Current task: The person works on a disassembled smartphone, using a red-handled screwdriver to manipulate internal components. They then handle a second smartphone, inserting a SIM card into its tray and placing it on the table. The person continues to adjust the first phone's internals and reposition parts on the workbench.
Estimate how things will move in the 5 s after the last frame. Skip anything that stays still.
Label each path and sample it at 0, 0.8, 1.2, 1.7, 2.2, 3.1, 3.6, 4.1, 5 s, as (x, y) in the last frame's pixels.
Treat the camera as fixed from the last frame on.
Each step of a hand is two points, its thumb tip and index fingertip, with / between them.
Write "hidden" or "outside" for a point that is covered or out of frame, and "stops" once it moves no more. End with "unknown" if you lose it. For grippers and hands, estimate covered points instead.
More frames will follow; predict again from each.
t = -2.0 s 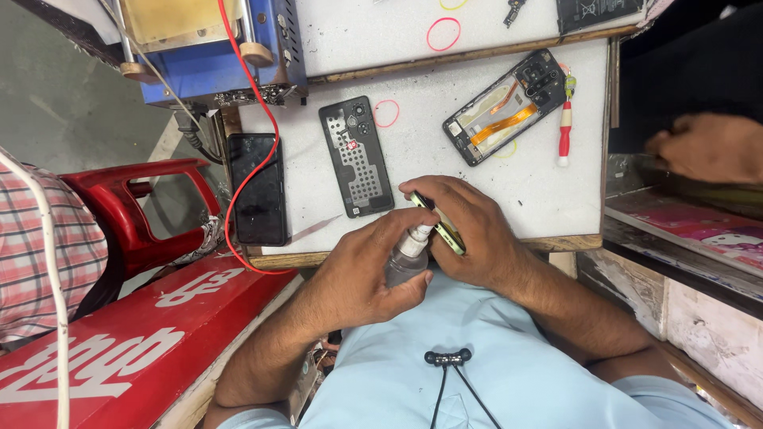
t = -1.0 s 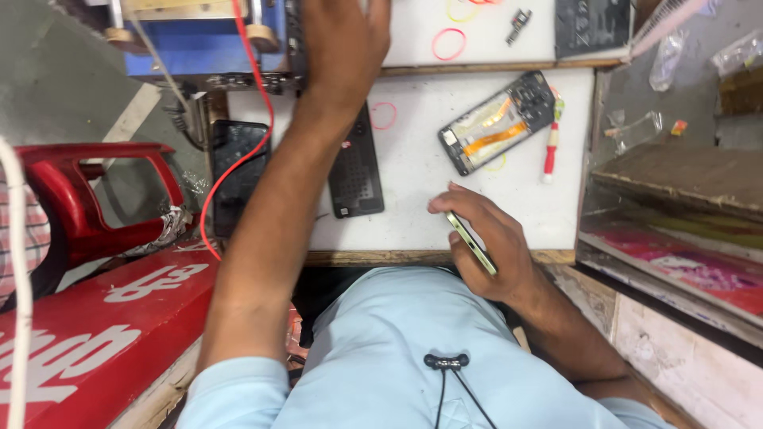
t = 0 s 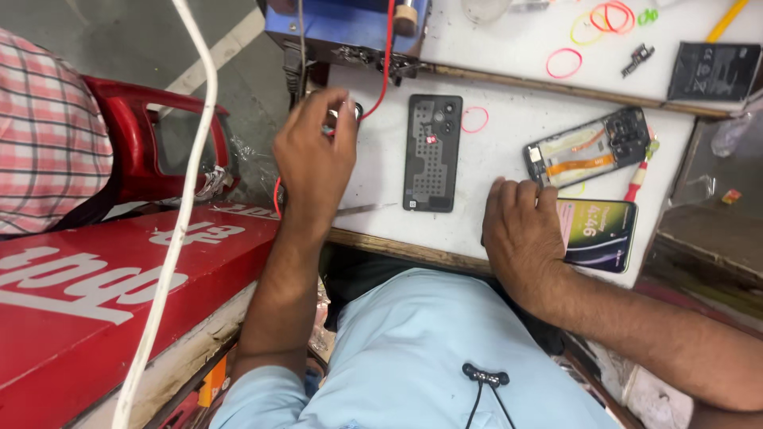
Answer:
light green smartphone: (572, 232) (516, 243) (536, 259) (540, 258) (533, 263) (538, 266) (537, 256) (551, 256) (556, 248)
flat metal blade: hidden hidden hidden (346, 88) hidden hidden (478, 228) hidden hidden
left hand: (350, 109)/(341, 97) (355, 51)/(336, 58) (361, 69)/(363, 81) (354, 89)/(353, 74) (366, 78)/(371, 84) (368, 82)/(363, 86) (456, 212)/(443, 197) (526, 256)/(556, 251) (520, 242)/(561, 224)
right hand: (510, 234)/(508, 182) (492, 254)/(520, 181) (505, 255)/(532, 193) (513, 250)/(533, 194) (509, 253)/(523, 201) (511, 254)/(524, 207) (530, 255)/(518, 210) (517, 255)/(524, 211) (530, 247)/(518, 199)

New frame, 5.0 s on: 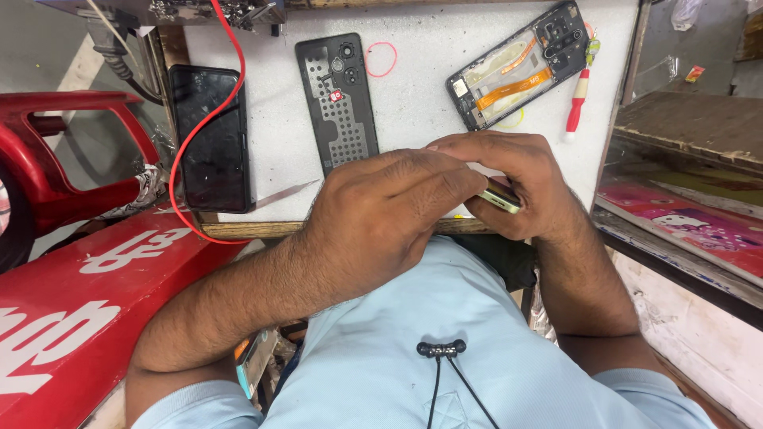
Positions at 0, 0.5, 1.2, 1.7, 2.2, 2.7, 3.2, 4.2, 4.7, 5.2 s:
light green smartphone: (496, 195) (492, 193) (482, 176) (481, 177) (494, 192) (497, 189) (492, 186) (507, 204) (491, 223) (483, 219)
left hand: (441, 205)/(477, 177) (461, 196)/(461, 174) (440, 175)/(462, 137) (439, 173)/(469, 138) (447, 180)/(472, 161) (451, 185)/(478, 157) (462, 185)/(488, 149) (448, 194)/(490, 177) (448, 229)/(456, 213) (453, 232)/(454, 213)
right hand: (470, 198)/(442, 147) (455, 203)/(444, 153) (458, 172)/(444, 116) (462, 171)/(443, 122) (473, 188)/(456, 141) (475, 188)/(453, 136) (471, 174)/(448, 124) (482, 191)/(463, 144) (464, 226)/(450, 197) (457, 231)/(440, 194)

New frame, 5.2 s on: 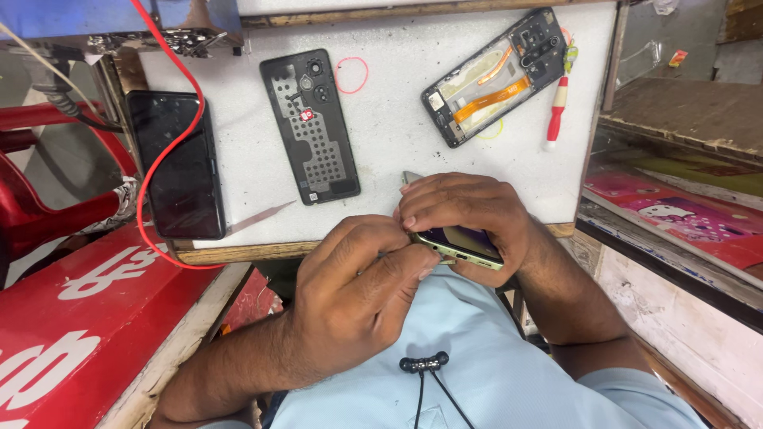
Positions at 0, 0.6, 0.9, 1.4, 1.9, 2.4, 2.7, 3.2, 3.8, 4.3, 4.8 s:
light green smartphone: (458, 245) (449, 243) (457, 244) (464, 245) (459, 239) (464, 245) (453, 256) (488, 330) (405, 243) (333, 273) (380, 252)
flat metal blade: hidden hidden hidden hidden hidden hidden (389, 271) (315, 217) (246, 167) stops
left hand: (426, 264)/(424, 248) (421, 271)/(429, 245) (417, 261)/(433, 238) (416, 247)/(425, 237) (417, 260)/(428, 240) (407, 257)/(427, 245) (362, 252)/(360, 247) (252, 171)/(254, 146) (366, 252)/(353, 230) (355, 273)/(332, 243) (352, 260)/(316, 232)
right hand: (434, 256)/(414, 222) (428, 251)/(406, 216) (434, 244)/(410, 211) (432, 245)/(412, 215) (428, 241)/(410, 211) (423, 244)/(410, 219) (431, 260)/(401, 249) (461, 363)/(427, 334) (456, 259)/(458, 214) (548, 136)/(490, 80) (534, 148)/(476, 102)

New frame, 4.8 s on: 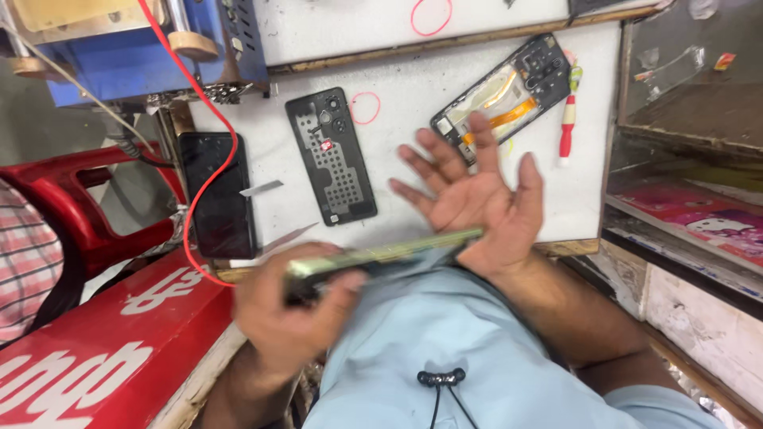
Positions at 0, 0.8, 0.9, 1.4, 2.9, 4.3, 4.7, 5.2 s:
light green smartphone: (384, 259) (412, 248) (418, 251) (444, 227) (451, 235) (454, 253) (435, 253) (430, 250)
left hand: (358, 266)/(324, 243) (374, 198)/(404, 183) (388, 203)/(416, 184) (257, 153)/(247, 130) (295, 204)/(298, 194) (437, 268)/(434, 265) (441, 273)/(444, 273) (416, 262)/(421, 256)
right hand: (531, 155)/(473, 114) (415, 317)/(426, 228) (425, 315)/(433, 229) (462, 256)/(454, 190) (432, 240)/(409, 218) (427, 261)/(407, 232) (418, 262)/(401, 231) (415, 245)/(393, 219)

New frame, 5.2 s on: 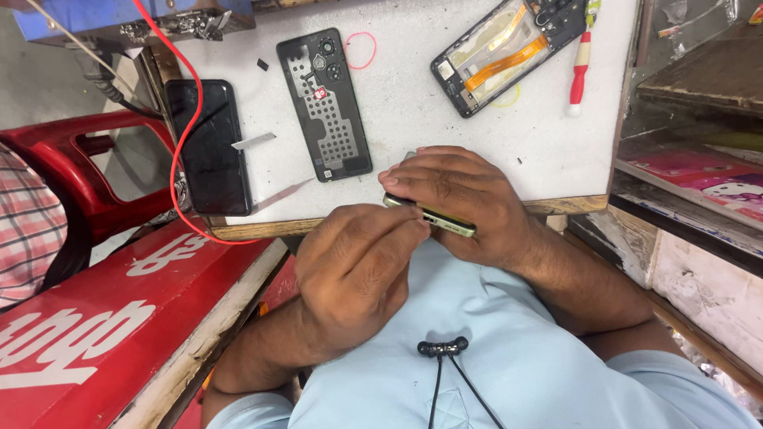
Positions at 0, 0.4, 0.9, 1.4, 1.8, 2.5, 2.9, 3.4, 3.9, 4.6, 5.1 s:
light green smartphone: (430, 216) (423, 215) (437, 223) (432, 222) (425, 221) (441, 224) (428, 224) (448, 236) (429, 226) (457, 225) (482, 238)
small thin metal pick: hidden hidden hidden hidden hidden hidden hidden hidden hidden (412, 231) (432, 246)
left hand: (412, 227)/(418, 219) (421, 237)/(422, 228) (402, 224)/(399, 216) (402, 238)/(400, 228) (425, 248)/(422, 237) (409, 231)/(404, 226) (434, 264)/(429, 252) (409, 234)/(406, 236) (429, 265)/(420, 255) (403, 239)/(398, 230) (443, 264)/(437, 258)
right hand: (414, 211)/(389, 180) (404, 219)/(383, 179) (408, 222)/(390, 186) (407, 227)/(387, 188) (402, 228)/(388, 186) (413, 225)/(392, 188) (409, 238)/(391, 193) (411, 250)/(391, 201) (408, 240)/(391, 196) (424, 241)/(415, 209) (475, 262)/(450, 242)

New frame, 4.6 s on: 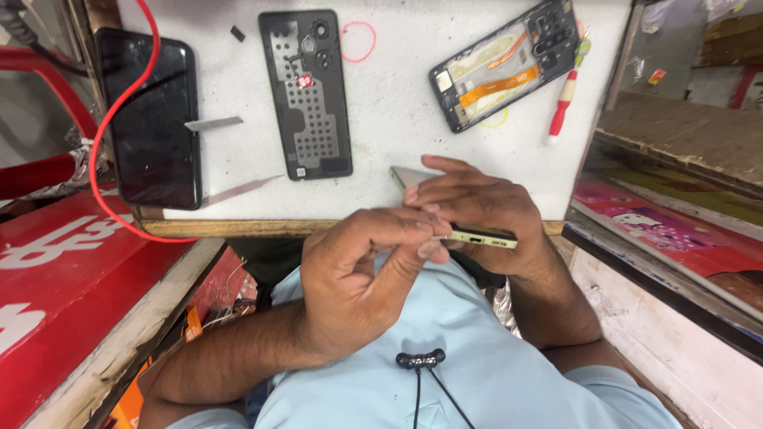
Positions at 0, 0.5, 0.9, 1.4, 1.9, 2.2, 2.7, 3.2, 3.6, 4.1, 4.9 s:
light green smartphone: (471, 235) (491, 249) (488, 249) (473, 240) (457, 234) (443, 231) (417, 224) (415, 220) (416, 220) (425, 227) (425, 232)
small thin metal pick: (439, 237) (457, 255) (472, 270) (437, 248) hidden hidden hidden hidden hidden hidden hidden
left hand: (427, 245)/(423, 235) (466, 275)/(464, 269) (463, 271)/(460, 263) (428, 253)/(424, 244) (440, 249)/(431, 244) (440, 241)/(444, 243) (412, 248)/(434, 241) (413, 235)/(430, 232) (395, 228)/(418, 219) (412, 239)/(418, 235) (422, 268)/(426, 248)
right hand: (431, 247)/(429, 214) (481, 273)/(460, 251) (470, 264)/(455, 243) (441, 252)/(426, 222) (432, 245)/(419, 214) (428, 236)/(414, 200) (416, 222)/(400, 182) (411, 223)/(400, 181) (422, 222)/(399, 181) (418, 227)/(399, 189) (432, 230)/(397, 190)

